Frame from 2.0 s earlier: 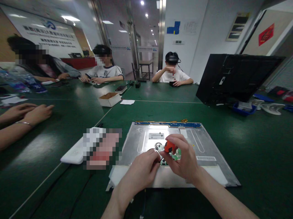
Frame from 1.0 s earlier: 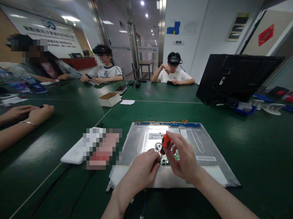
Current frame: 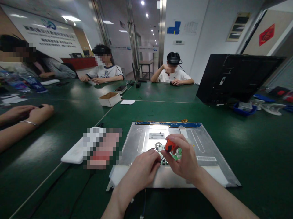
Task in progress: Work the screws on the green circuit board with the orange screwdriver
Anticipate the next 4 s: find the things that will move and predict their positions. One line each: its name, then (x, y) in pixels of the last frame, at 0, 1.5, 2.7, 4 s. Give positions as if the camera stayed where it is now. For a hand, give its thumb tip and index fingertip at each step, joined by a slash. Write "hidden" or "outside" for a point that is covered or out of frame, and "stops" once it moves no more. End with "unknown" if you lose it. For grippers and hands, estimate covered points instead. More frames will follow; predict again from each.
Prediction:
right hand: (165, 151)/(168, 139) (164, 152)/(165, 140) (166, 151)/(165, 133) (165, 151)/(164, 136)

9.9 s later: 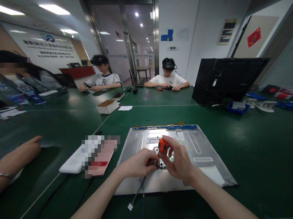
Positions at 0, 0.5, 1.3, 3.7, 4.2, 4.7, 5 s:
orange and black screwdriver: (163, 147) (163, 147) (164, 147) (195, 131) stops
left hand: (154, 169)/(156, 169) (154, 169)/(156, 169) (155, 169)/(158, 169) (174, 142)/(177, 144) (180, 147)/(182, 148) stops
right hand: (163, 154)/(162, 139) (163, 154)/(162, 138) (164, 153)/(164, 137) (196, 124)/(197, 121) (194, 125)/(195, 122) stops

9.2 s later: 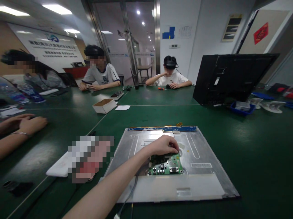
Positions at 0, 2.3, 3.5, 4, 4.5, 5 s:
orange and black screwdriver: hidden (221, 146) (190, 135) (185, 135) stops

